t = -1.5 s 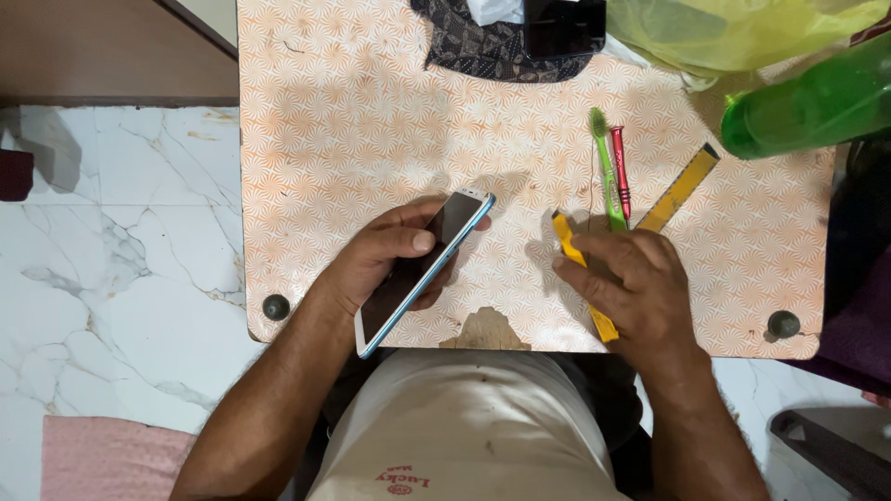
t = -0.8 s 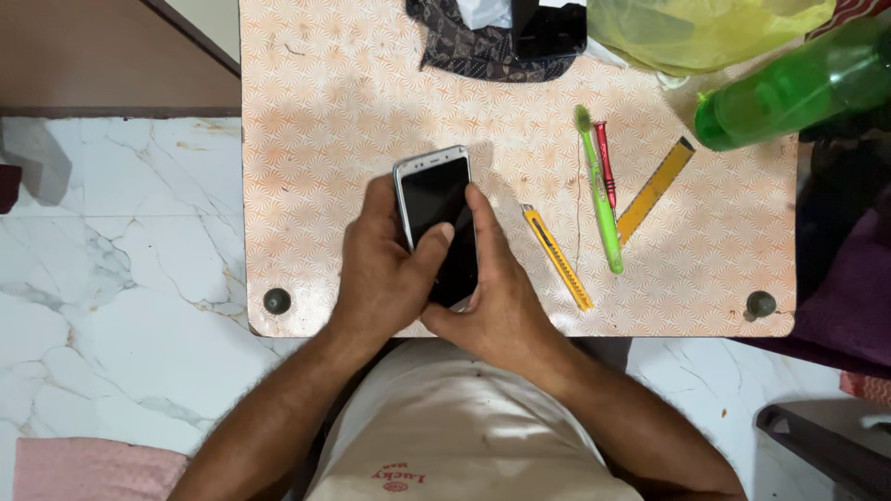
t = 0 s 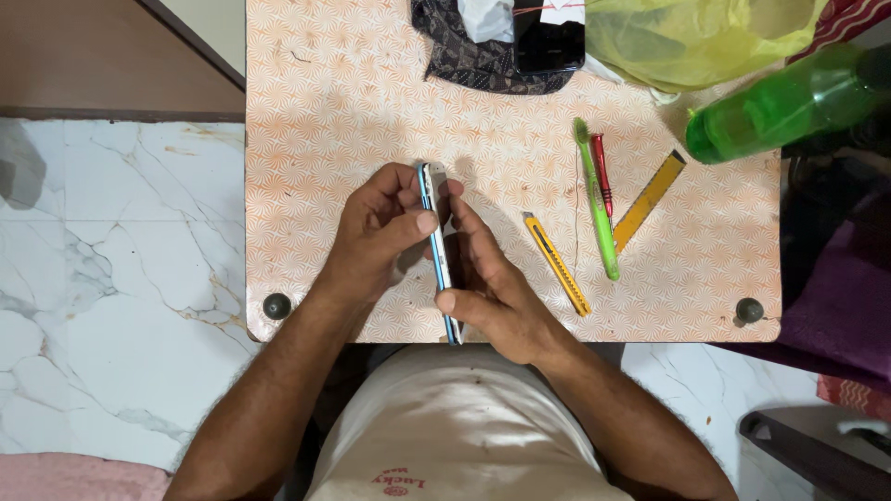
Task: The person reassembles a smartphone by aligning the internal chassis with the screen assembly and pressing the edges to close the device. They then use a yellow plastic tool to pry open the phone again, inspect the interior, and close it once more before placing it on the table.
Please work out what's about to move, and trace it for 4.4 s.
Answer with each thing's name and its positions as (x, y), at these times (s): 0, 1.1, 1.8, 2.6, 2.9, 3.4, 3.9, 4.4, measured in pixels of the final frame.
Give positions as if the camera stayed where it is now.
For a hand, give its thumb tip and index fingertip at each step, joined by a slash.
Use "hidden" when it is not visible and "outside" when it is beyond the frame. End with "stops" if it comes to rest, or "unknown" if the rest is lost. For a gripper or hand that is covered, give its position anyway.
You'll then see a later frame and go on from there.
white smartphone body with screen and battery: (443, 253) (447, 247) (442, 251) (465, 249) (477, 245) (487, 242) (503, 237) (482, 246)
blue phone back cover: (436, 255) (438, 250) (430, 256) (439, 256) (439, 257) (429, 254) (414, 255) (397, 252)
left hand: (428, 217)/(436, 186) (431, 220)/(437, 156) (400, 187)/(435, 162) (425, 196)/(441, 159) (431, 197)/(441, 162) (413, 191)/(435, 162) (393, 185)/(420, 160) (369, 180)/(394, 154)
right hand: (441, 296)/(457, 197) (446, 293)/(458, 205) (439, 300)/(458, 208) (469, 285)/(457, 208) (478, 291)/(457, 228) (507, 272)/(479, 226) (521, 268)/(489, 226) (500, 263)/(481, 225)

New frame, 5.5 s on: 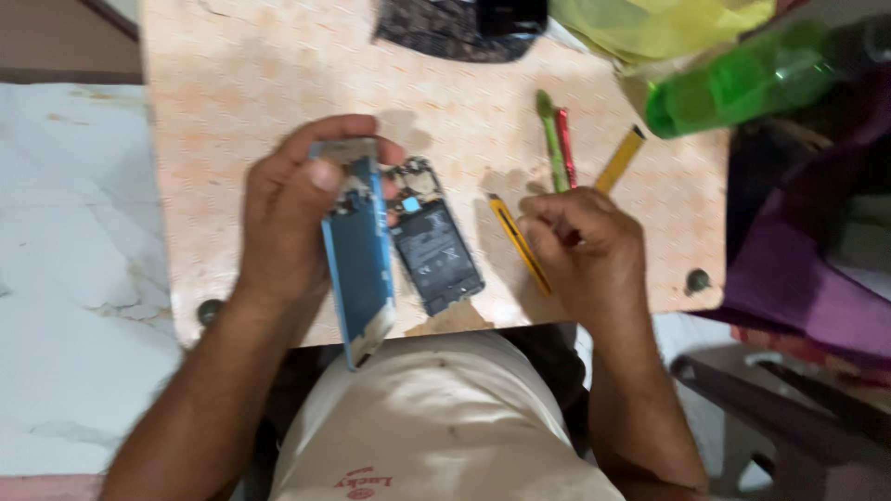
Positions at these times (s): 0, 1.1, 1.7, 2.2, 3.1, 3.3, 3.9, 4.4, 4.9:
yellow utility knife: (521, 245) (557, 273) (484, 249) (475, 254) stops
left hand: (334, 159)/(374, 124) (371, 170)/(401, 149) (391, 184)/(416, 158) (393, 177)/(416, 158) (388, 173)/(413, 160) stops
right hand: (527, 221)/(531, 204) (506, 265)/(503, 240) (444, 237)/(454, 227) (435, 244)/(441, 230) (429, 246)/(439, 234) (429, 244)/(437, 232) (428, 243)/(436, 230) (430, 242)/(440, 232) (435, 244)/(446, 234)

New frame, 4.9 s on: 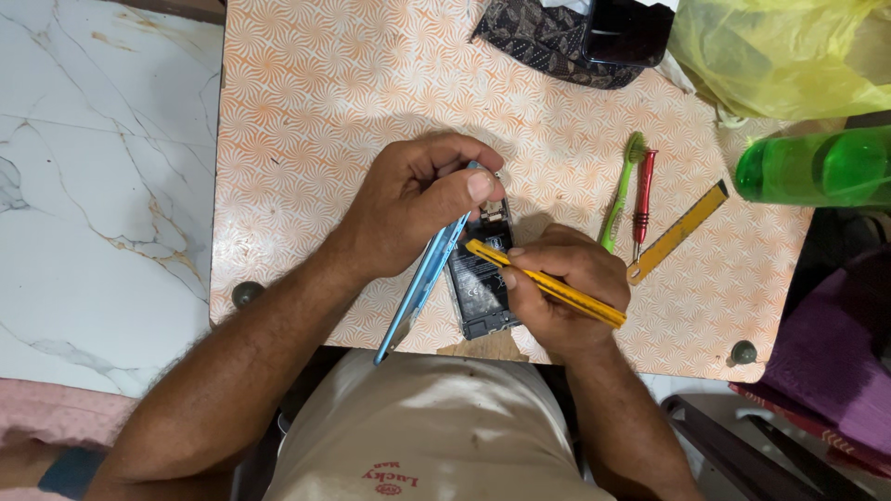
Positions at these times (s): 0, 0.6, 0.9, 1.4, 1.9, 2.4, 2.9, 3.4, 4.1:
white smartphone body with screen and battery: (484, 270) (484, 270) (484, 270) (484, 270) (484, 270) (484, 270) (484, 270) (481, 235) (533, 276)
blue phone back cover: (429, 264) (426, 266) (426, 266) (427, 266) (427, 265) (427, 262) (418, 253) (396, 234) (391, 229)
yellow utility knife: (544, 283) (537, 284) (537, 283) (535, 281) (543, 276) (598, 273) (570, 241) (559, 238) (559, 238)
left hand: (481, 183)/(499, 170) (482, 183)/(499, 170) (482, 183)/(499, 170) (481, 183)/(499, 170) (481, 185)/(498, 171) (478, 178)/(496, 165) (452, 159)/(478, 147) (403, 120)/(442, 116) (375, 102)/(428, 104)
right hand: (507, 263)/(522, 256) (496, 263)/(511, 256) (497, 263)/(513, 254) (496, 260)/(511, 253) (506, 252)/(521, 248) (576, 255)/(593, 244) (575, 264)/(560, 232) (459, 294)/(517, 221) (561, 269)/(539, 246)

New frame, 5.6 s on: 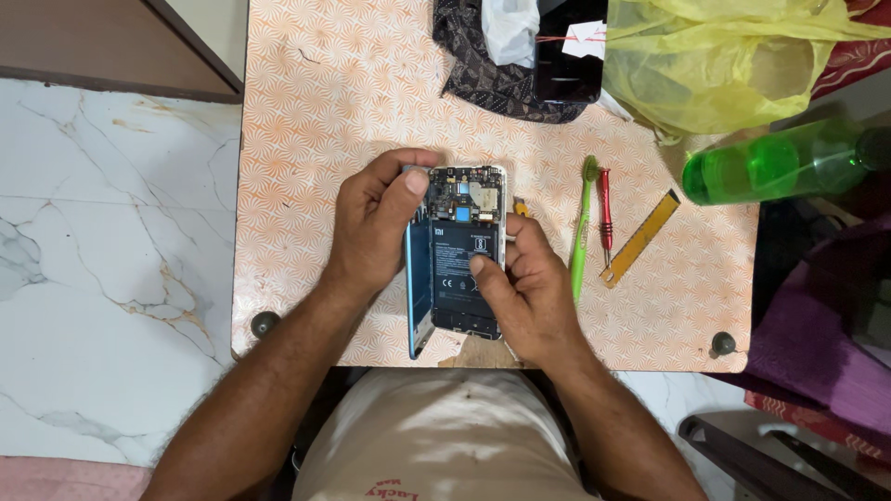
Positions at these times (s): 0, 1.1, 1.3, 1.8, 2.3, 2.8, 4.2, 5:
white smartphone body with screen and battery: (466, 252) (443, 254) (439, 252) (422, 254) (430, 274) (456, 255) (460, 259) (454, 236)
blue phone back cover: (419, 264) (416, 257) (416, 255) (416, 255) (423, 273) (452, 251) (457, 252) (433, 212)
left hand: (419, 177)/(439, 164) (432, 177)/(434, 157) (430, 178)/(434, 156) (425, 173)/(440, 156) (454, 188)/(477, 194) (462, 275)/(450, 252) (434, 271)/(424, 278) (431, 232)/(434, 212)
right hand: (477, 262)/(476, 222) (422, 273)/(454, 193) (408, 282)/(444, 193) (400, 283)/(446, 195) (445, 267)/(481, 165) (464, 252)/(477, 227) (473, 264)/(477, 232) (478, 259)/(524, 172)

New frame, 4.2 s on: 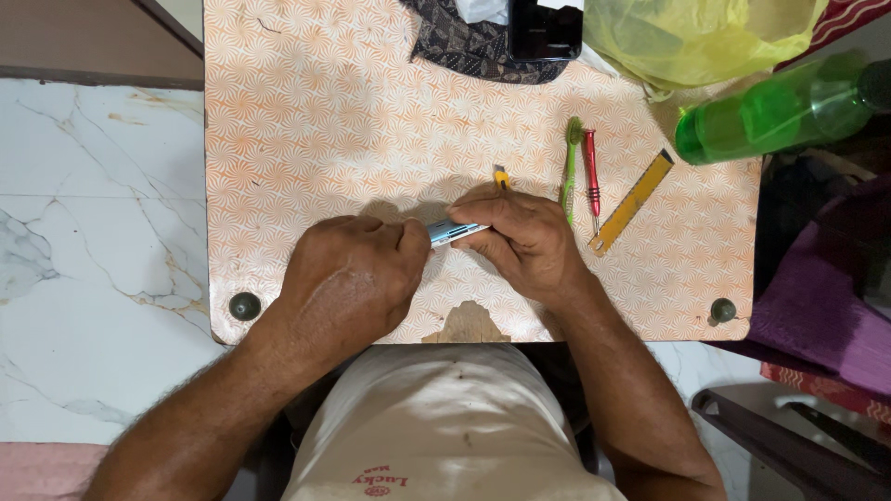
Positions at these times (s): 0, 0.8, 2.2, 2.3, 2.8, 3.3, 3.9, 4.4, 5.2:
white smartphone body with screen and battery: (434, 239) (417, 215) (404, 239) (401, 240) (391, 243) (389, 244) (401, 235) (419, 208) (432, 218)
blue phone back cover: (434, 232) (398, 190) (412, 252) (406, 249) (397, 246) (395, 248) (418, 254) (419, 202) (432, 211)
left hand: (410, 253)/(398, 261) (397, 213)/(400, 191) (391, 206)/(418, 199) (392, 201)/(410, 212) (387, 204)/(407, 220) (389, 205)/(407, 219) (392, 196)/(411, 204) (383, 223)/(385, 213) (413, 233)/(402, 233)
right hand: (454, 244)/(455, 210) (459, 238)/(502, 142) (441, 286)/(445, 210) (439, 286)/(441, 207) (435, 288)/(435, 208) (434, 287)/(434, 208) (438, 282)/(442, 206) (437, 213)/(438, 173) (442, 220)/(448, 191)

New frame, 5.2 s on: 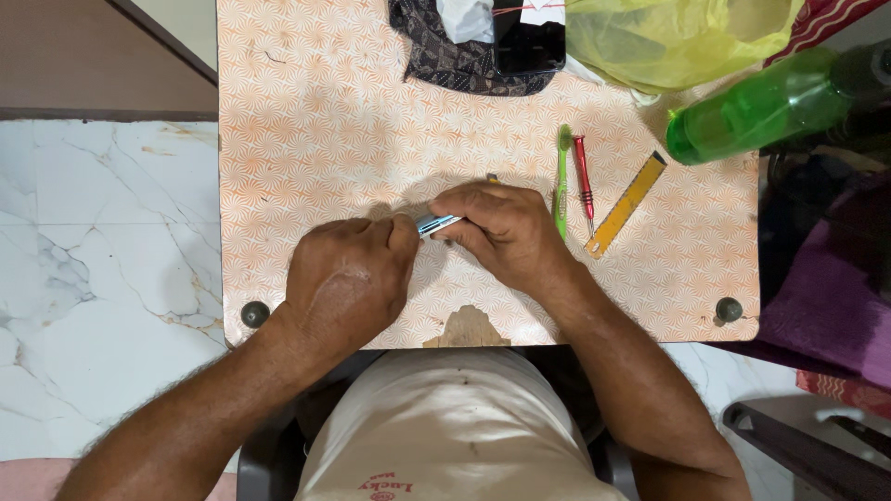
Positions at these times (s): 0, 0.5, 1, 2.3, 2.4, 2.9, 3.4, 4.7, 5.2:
white smartphone body with screen and battery: (425, 232) (426, 232) (397, 235) (404, 231) (405, 239) (401, 250) (410, 236) (430, 249) (409, 262)
blue phone back cover: (425, 225) (425, 224) (396, 227) (412, 269) (413, 272) (407, 273) (411, 248) (433, 264) (415, 289)
left hand: (407, 247)/(396, 247) (401, 249)/(396, 248) (356, 258)/(335, 238) (352, 216)/(360, 212) (353, 224)/(363, 220) (362, 235)/(379, 235) (400, 269)/(380, 239) (410, 271)/(389, 246) (413, 304)/(395, 278)
right hand: (436, 234)/(439, 206) (437, 235)/(439, 210) (451, 221)/(450, 199) (456, 274)/(461, 179) (444, 250)/(442, 204) (445, 259)/(450, 234) (444, 248)/(449, 220) (451, 260)/(451, 220) (428, 286)/(431, 251)

